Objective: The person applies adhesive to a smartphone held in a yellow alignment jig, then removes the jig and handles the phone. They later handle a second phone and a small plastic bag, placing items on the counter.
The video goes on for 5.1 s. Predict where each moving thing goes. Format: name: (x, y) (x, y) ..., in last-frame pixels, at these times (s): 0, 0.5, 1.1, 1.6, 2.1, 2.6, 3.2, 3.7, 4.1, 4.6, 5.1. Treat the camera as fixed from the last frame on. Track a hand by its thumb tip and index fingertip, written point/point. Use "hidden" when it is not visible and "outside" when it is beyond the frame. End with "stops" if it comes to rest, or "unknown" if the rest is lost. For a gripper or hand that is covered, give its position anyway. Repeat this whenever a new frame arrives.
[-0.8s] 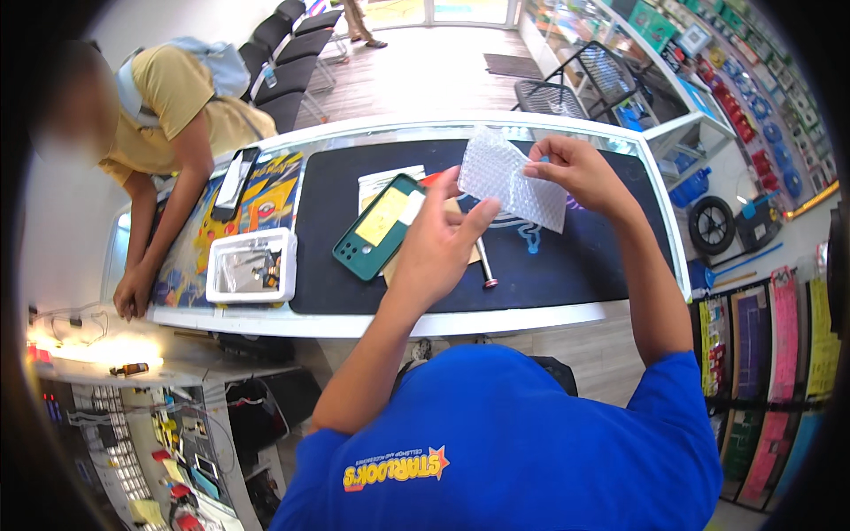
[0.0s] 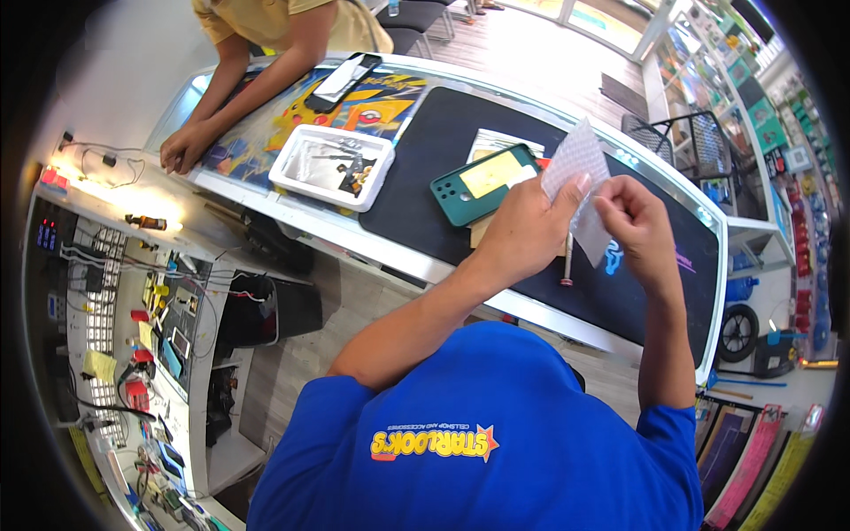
bubble wrap pouch: (579, 183) (301, 152) (316, 155) stops
silver precision screwdriver: (568, 258) (568, 258) (568, 258) (568, 258) (568, 258) (580, 257) (541, 267) (340, 311) (229, 343) (215, 398) (227, 429)
left hand: (580, 182)/(574, 193) (269, 131)/(267, 152) (217, 179)/(230, 166) (564, 268)/(595, 212) (407, 185)/(411, 161) (566, 264)/(551, 256) (522, 271)/(519, 283) (349, 320)/(357, 324) (251, 351)/(242, 351) (230, 405)/(235, 409) (235, 428)/(241, 432)
right hand: (597, 199)/(600, 202) (618, 214)/(612, 207) (608, 220)/(584, 215) (590, 220)/(551, 222) (677, 282)/(676, 284) (676, 279)/(670, 284) (594, 282)/(583, 269) (491, 279)/(490, 280) (233, 317)/(238, 316) (244, 328)/(239, 313) (265, 301)/(262, 299)

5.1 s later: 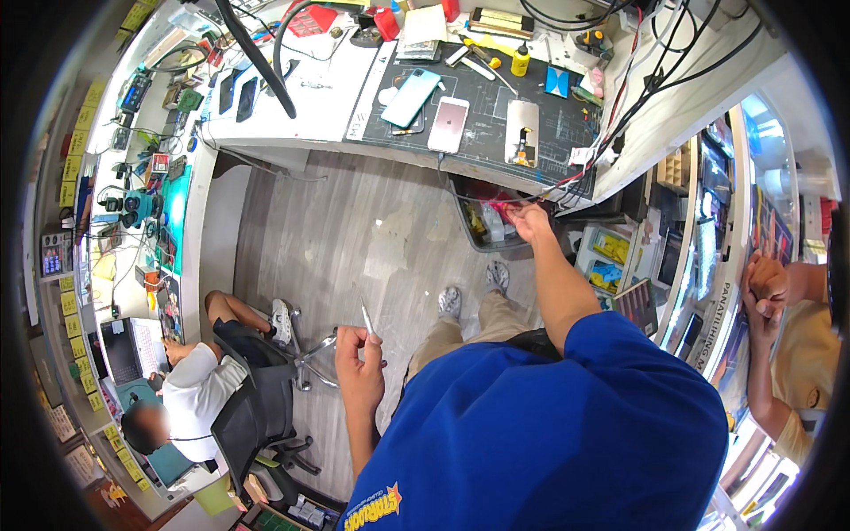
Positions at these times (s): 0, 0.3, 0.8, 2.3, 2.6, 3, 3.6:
silver precision screwdriver: (368, 325) (360, 290) (312, 254) hidden hidden outside hidden
green phone case: outside outside outside outside outside outside (665, 521)
left hand: (375, 335)/(374, 344) (364, 305)/(360, 311) (315, 266)/(312, 271) (482, 341)/(484, 332) (576, 430)/(567, 418) outside (655, 501)/(691, 503)
right hand: (515, 206)/(514, 195) (518, 209)/(515, 201) (526, 215)/(525, 215) (507, 334)/(495, 314) (594, 519)/(595, 503) outside outside

